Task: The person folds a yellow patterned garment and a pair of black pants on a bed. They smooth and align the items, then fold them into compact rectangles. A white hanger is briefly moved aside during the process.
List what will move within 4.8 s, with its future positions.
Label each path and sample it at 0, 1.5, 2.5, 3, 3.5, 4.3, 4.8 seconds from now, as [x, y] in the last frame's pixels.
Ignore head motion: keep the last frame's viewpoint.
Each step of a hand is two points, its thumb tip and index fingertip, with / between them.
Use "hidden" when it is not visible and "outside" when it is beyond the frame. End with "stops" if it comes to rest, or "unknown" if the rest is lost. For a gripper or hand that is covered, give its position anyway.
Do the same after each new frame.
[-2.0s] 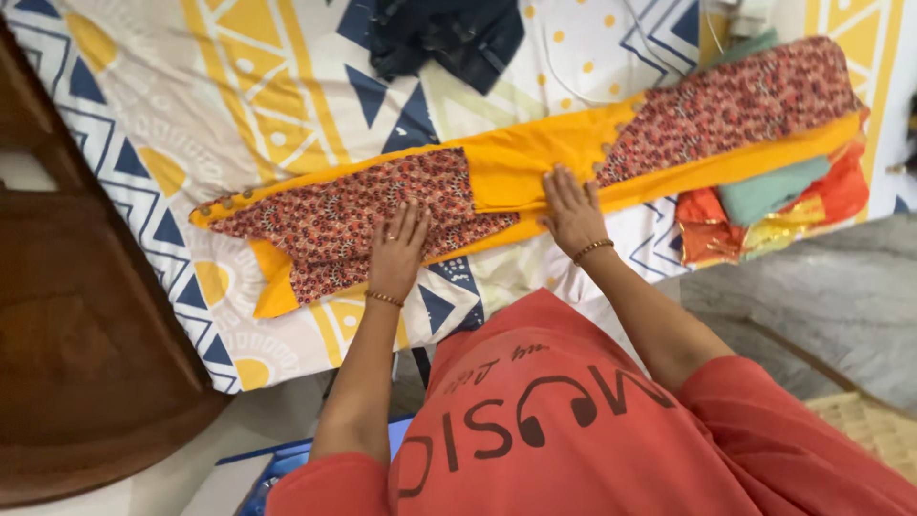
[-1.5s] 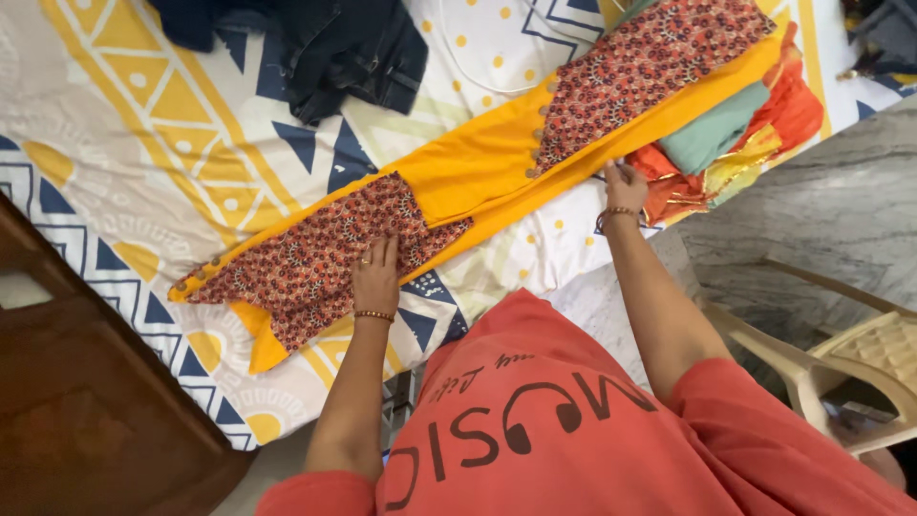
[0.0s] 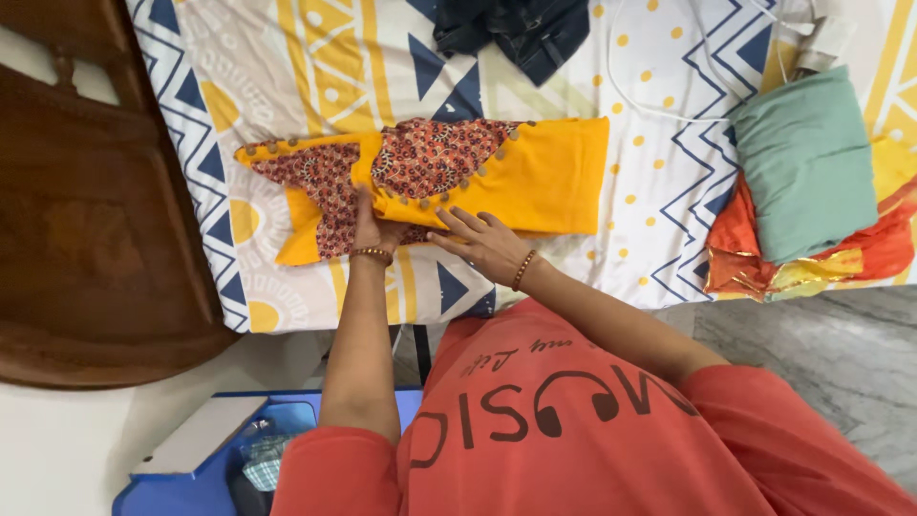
yellow garment with floral panel: [437, 179] [474, 178] [471, 173] [474, 176] [476, 174] [474, 174] [484, 179]
left hand: [364, 186]/[383, 185] [348, 233]/[336, 206] [347, 187]/[326, 171] [364, 219]/[335, 209] [372, 231]/[352, 228] [371, 228]/[328, 219] [465, 228]/[458, 183]
right hand: [465, 255]/[431, 234] [619, 165]/[627, 145] [623, 107]/[619, 97] [574, 207]/[583, 181] [535, 222]/[535, 203] [516, 217]/[515, 206] [518, 207]/[530, 157]

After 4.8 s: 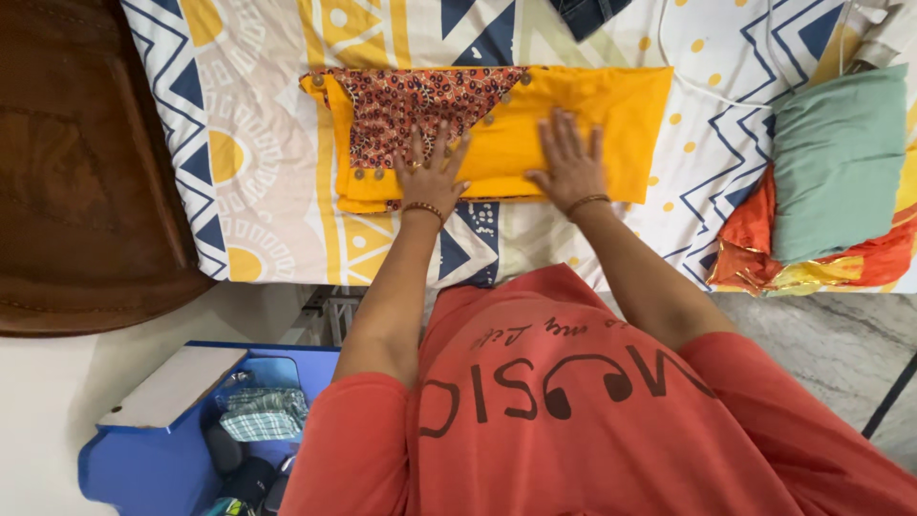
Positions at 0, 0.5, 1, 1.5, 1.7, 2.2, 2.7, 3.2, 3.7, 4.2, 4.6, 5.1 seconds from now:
yellow garment with floral panel: [496, 136] [496, 136] [492, 138] [546, 131] [564, 134] [472, 137] [452, 145] [465, 149] [465, 149] [463, 151] [424, 158] [416, 191]
left hand: [467, 188]/[467, 138] [495, 168]/[487, 111] [489, 171]/[461, 112] [512, 187]/[485, 135] [555, 176]/[527, 137] [414, 109]/[433, 107] [382, 123]/[376, 107] [462, 143]/[449, 99] [475, 164]/[419, 99] [472, 167]/[421, 143] [343, 140]/[416, 109] [372, 177]/[373, 145]
right hand: [528, 172]/[548, 119] [547, 144]/[587, 92] [623, 145]/[661, 126] [695, 139]/[702, 114] [707, 132]/[725, 94] [424, 194]/[432, 123] [472, 187]/[461, 137] [466, 161]/[464, 106] [481, 175]/[520, 85] [529, 158]/[539, 143] [476, 198]/[461, 155] [459, 245]/[425, 233]

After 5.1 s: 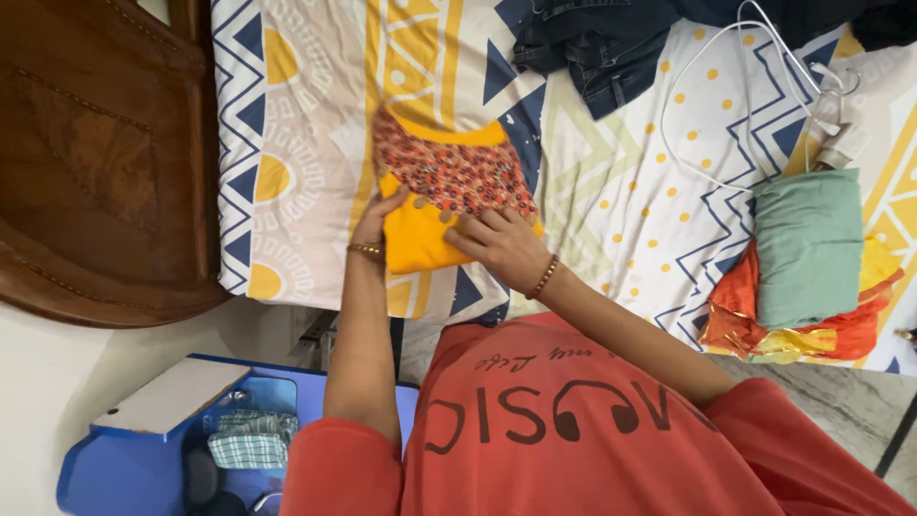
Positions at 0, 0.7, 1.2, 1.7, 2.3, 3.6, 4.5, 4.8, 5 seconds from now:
yellow garment with floral panel: [451, 189] [394, 174] [404, 121] [419, 38] stops
black pants: hidden hidden outside outside outside [731, 64] [607, 103] [641, 99] [701, 91]
left hand: [402, 189]/[405, 166] [373, 206]/[362, 201] [384, 182]/[402, 199] [487, 115]/[491, 130] [655, 60]/[651, 75] outside [537, 103]/[500, 87] [544, 85]/[507, 85] [559, 92]/[523, 88]
right hand: [474, 250]/[448, 234] [532, 254]/[518, 225] [609, 244]/[624, 218] [673, 194]/[698, 176] outside [804, 174]/[799, 172] [682, 185]/[690, 186] [741, 175]/[743, 159] [814, 157]/[835, 143]

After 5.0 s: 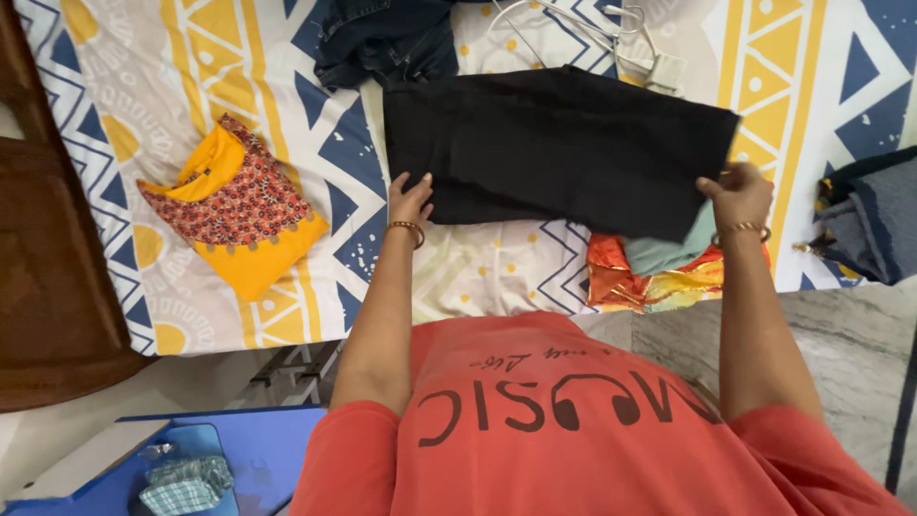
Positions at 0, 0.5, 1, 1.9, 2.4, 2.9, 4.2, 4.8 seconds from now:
black pants: [556, 151] [552, 154] [553, 157] [607, 173] [558, 189] [550, 192] [552, 180] [553, 188]
left hand: [429, 177]/[404, 175] [456, 170]/[436, 164] [513, 166]/[511, 149] [377, 198]/[356, 182] [355, 261]/[314, 260] [282, 173]/[288, 171] [337, 238]/[303, 226] [487, 250]/[493, 208]
right hand: [694, 186]/[715, 167] [542, 204]/[551, 173] [654, 151]/[660, 157] [581, 244]/[591, 188] [588, 243]/[586, 199] [593, 243]/[592, 204] [628, 224]/[617, 214] [749, 213]/[736, 223]

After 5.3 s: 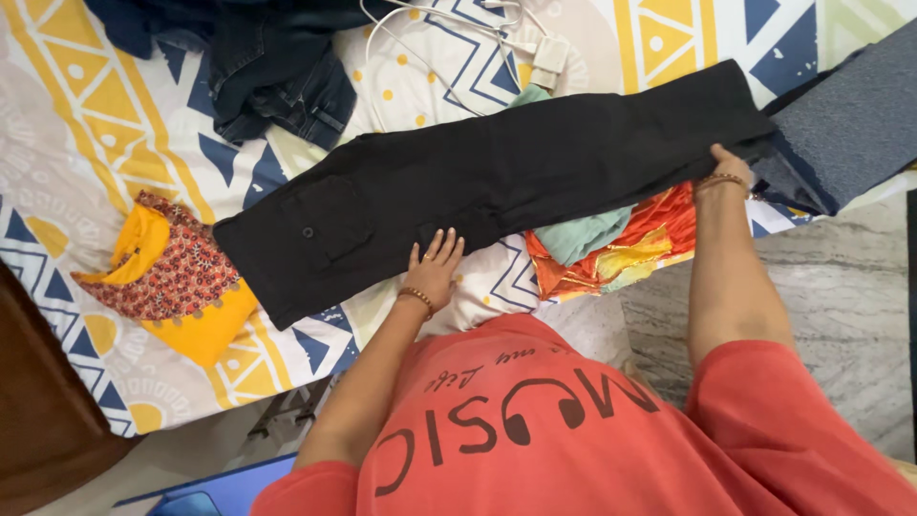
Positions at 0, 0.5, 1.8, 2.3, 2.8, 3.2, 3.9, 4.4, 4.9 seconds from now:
black pants: [494, 175] [475, 193] [355, 222] [340, 205] stops
white wire hanger: [466, 57] [466, 57] [466, 57] [466, 57] [431, 35] [402, 36] [375, 15] [374, 90] [387, 109]
white charger with cable: [549, 60] [549, 60] [549, 60] [549, 60] [549, 60] [549, 60] [549, 60] [526, 51] [515, 36]
left hand: [456, 282]/[461, 239] [399, 220]/[424, 192] [283, 257]/[259, 252] [288, 270]/[262, 266] [284, 276]/[264, 267] [287, 260]/[267, 247] [274, 262]/[258, 247] [369, 203]/[364, 189] [368, 47]/[349, 51]
right hand: [717, 137]/[718, 136] [603, 171]/[624, 145] [463, 193]/[447, 160] [503, 85]/[545, 37] [481, 90]/[528, 19] [461, 96]/[502, 28] [453, 54]/[479, 5] [465, 131]/[501, 97] [470, 157]/[509, 110]

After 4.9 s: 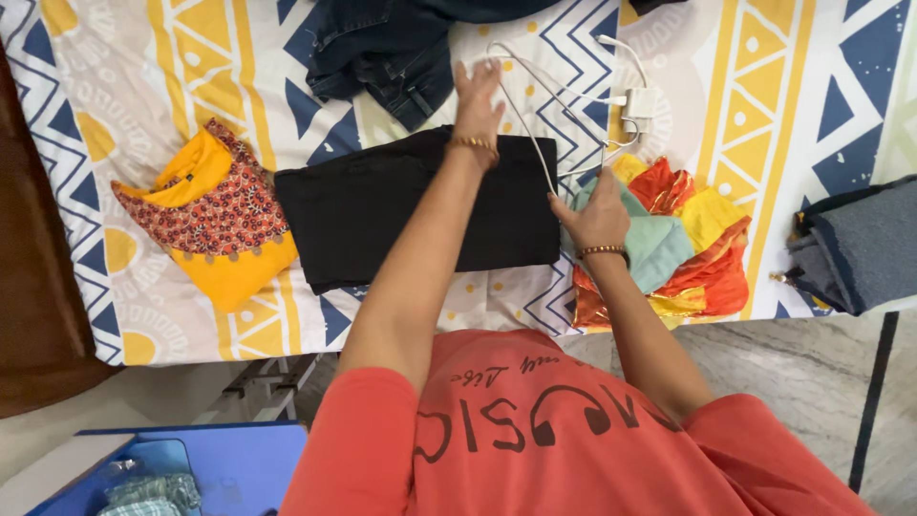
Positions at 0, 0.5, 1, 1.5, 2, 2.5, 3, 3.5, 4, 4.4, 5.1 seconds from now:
black pants: [415, 205] [415, 205] [415, 205] [415, 205] [415, 205] [420, 204] [407, 206] [414, 203] [415, 207] [414, 221] [390, 222]
white wire hanger: [562, 146] [558, 146] [554, 129] [544, 184] [541, 191] [547, 193] [530, 196] [533, 195] [528, 195] [505, 201] [475, 182]
white charger with cable: [639, 106] [586, 109] [582, 107] [580, 109] [575, 114] [563, 115] stops
left hand: [497, 68]/[464, 63] [468, 0]/outside [501, 93]/[468, 79] outside [485, 33]/[443, 14] [563, 218]/[554, 208] [538, 215]/[531, 207] [547, 206]/[524, 189] [526, 217]/[513, 201] [516, 249]/[505, 233] [454, 265]/[441, 248]
right hand: [552, 199]/[605, 168] [563, 210]/[605, 184] [533, 183]/[599, 144] [523, 239]/[566, 217] [524, 230]/[576, 214] [531, 238]/[573, 230] [539, 241]/[539, 236] [540, 240]/[539, 231] [545, 219]/[540, 230] [534, 210]/[524, 226] [489, 189]/[491, 201]

